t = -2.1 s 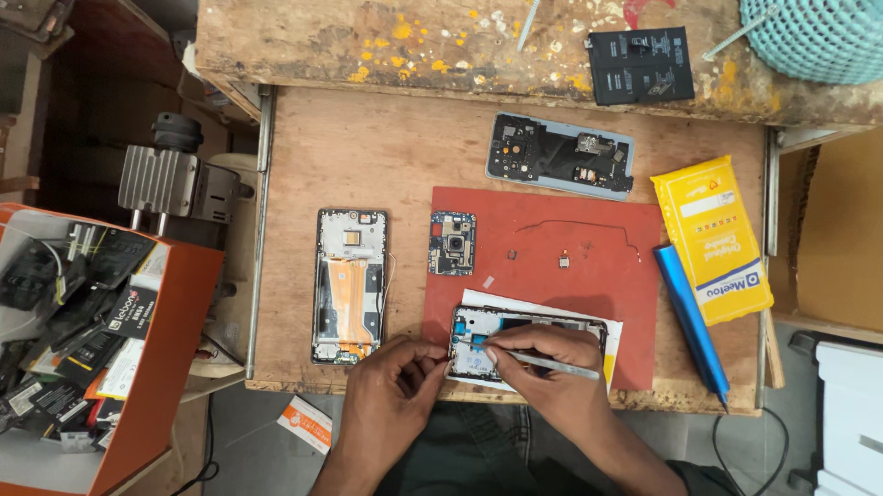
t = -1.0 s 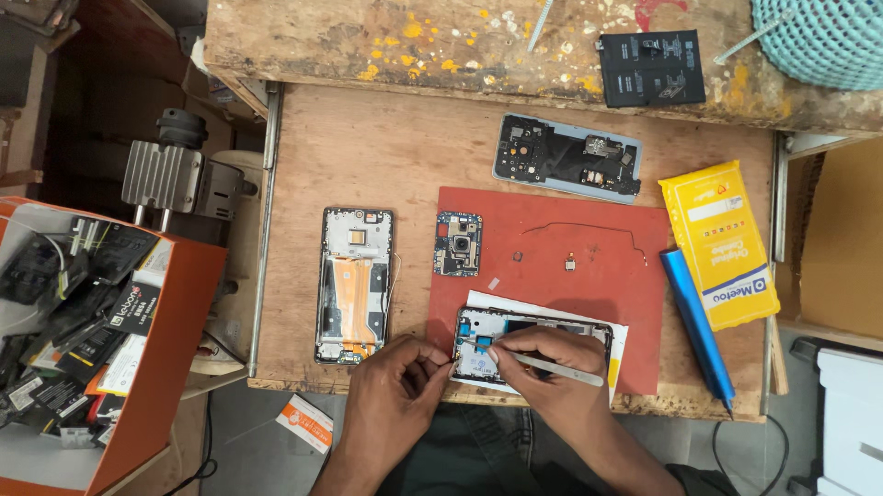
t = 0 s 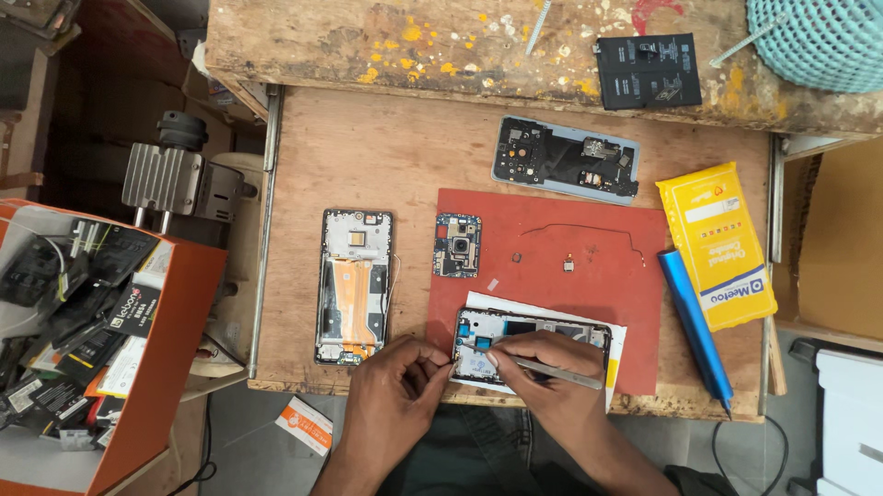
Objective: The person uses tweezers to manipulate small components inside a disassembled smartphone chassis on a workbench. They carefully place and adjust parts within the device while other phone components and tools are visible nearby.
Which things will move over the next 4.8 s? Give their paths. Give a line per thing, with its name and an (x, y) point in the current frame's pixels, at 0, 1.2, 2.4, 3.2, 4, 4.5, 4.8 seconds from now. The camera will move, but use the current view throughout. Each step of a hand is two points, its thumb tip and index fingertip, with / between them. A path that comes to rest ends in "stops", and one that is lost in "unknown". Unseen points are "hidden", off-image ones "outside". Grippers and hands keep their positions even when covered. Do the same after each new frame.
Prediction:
right hand: (495, 352)/(502, 344) (495, 352)/(493, 337) (501, 354)/(496, 337) (496, 360)/(488, 343) (491, 363)/(485, 345) (489, 364)/(483, 345) (491, 355)/(490, 339)

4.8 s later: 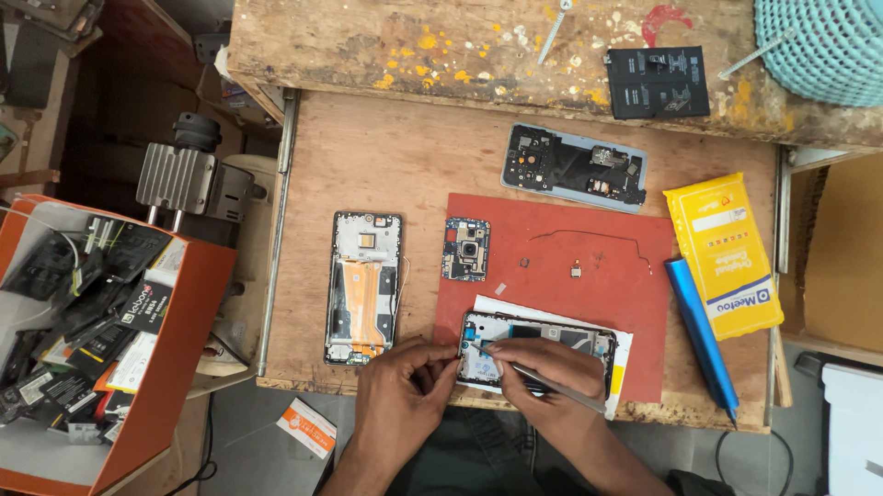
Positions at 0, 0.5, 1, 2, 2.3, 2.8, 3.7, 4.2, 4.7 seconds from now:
metal tweezers: (552, 384) (554, 383) (548, 387) (546, 357) (543, 333) (556, 337) (542, 369) (544, 385) (541, 392)

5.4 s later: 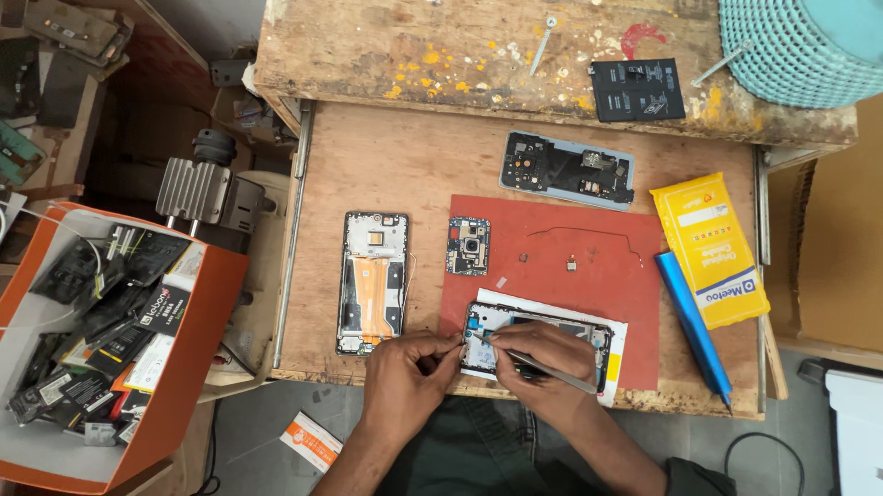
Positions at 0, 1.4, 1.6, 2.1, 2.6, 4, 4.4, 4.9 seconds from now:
metal tweezers: (545, 368) (517, 399) (517, 399) (530, 383) (539, 352) (541, 361) stops
right hand: (498, 351)/(496, 338) (489, 366)/(482, 355) (486, 367)/(481, 353) (490, 359)/(486, 345) (497, 350)/(490, 332) (501, 356)/(491, 337) stops

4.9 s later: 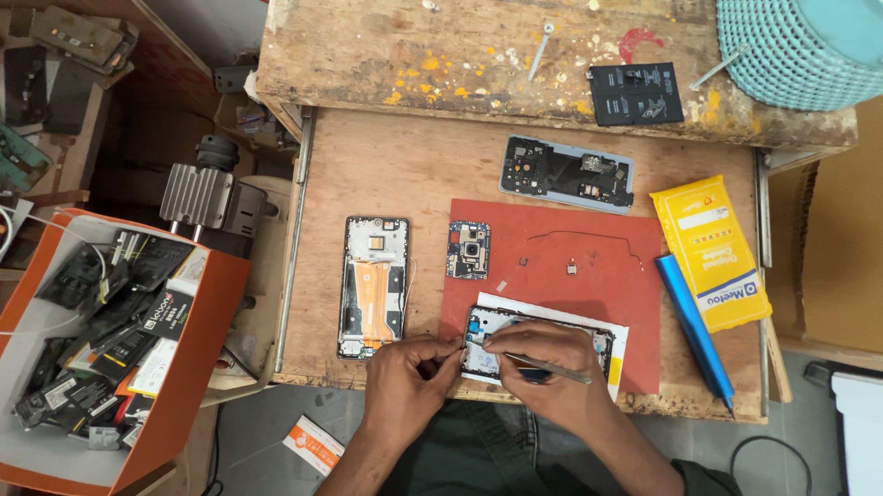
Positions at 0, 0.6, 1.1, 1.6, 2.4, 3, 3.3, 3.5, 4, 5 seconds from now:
metal tweezers: (539, 364) (526, 399) (527, 408) (516, 409) (544, 366) (530, 360) (533, 358) (533, 357) (569, 399) (581, 436)
left hand: (460, 356)/(459, 345) (460, 357)/(459, 349) (461, 358)/(458, 351) (458, 357)/(457, 351) (460, 358)/(457, 351) (458, 358)/(457, 350) (458, 359)/(457, 351) (460, 360)/(457, 351) (486, 407)/(482, 372) (501, 437)/(500, 430)
right hand: (499, 358)/(490, 342) (490, 370)/(486, 360) (492, 370)/(489, 360) (488, 374)/(483, 360) (500, 359)/(504, 337) (492, 356)/(489, 327) (491, 356)/(485, 323) (491, 355)/(485, 320) (517, 398)/(514, 356) (528, 443)/(532, 418)

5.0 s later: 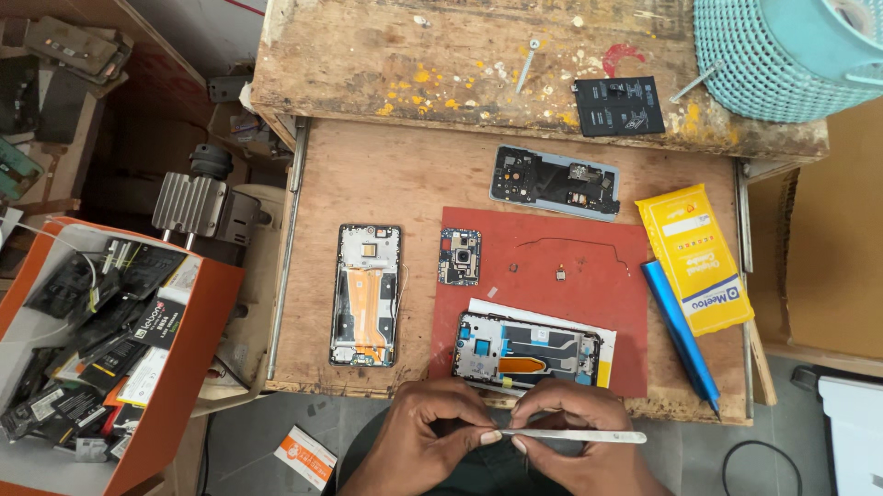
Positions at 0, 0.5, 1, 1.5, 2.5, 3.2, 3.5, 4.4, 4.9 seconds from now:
metal tweezers: (568, 434) (568, 428) (541, 372) (532, 369) (518, 310) (518, 318) (515, 306) (537, 342) (529, 361)
left hand: (489, 436)/(488, 429) (485, 424)/(482, 424) (471, 396)/(448, 327) (465, 386)/(449, 333) stops
right hand: (517, 443)/(520, 418) (520, 437)/(518, 422) (494, 361)/(492, 348) (484, 355)/(483, 344) (484, 332)/(480, 329) (485, 338)/(480, 332) (483, 329)/(480, 328) (492, 348)/(488, 338) (486, 356)/(484, 342)

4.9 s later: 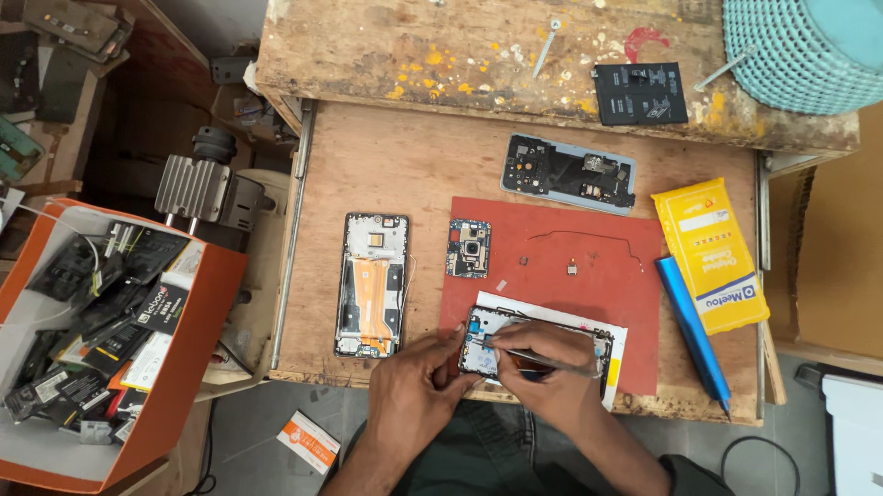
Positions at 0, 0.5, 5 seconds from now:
metal tweezers: (544, 361) (538, 386) (653, 314)
right hand: (498, 354)/(497, 340) (492, 363)/(496, 352) outside

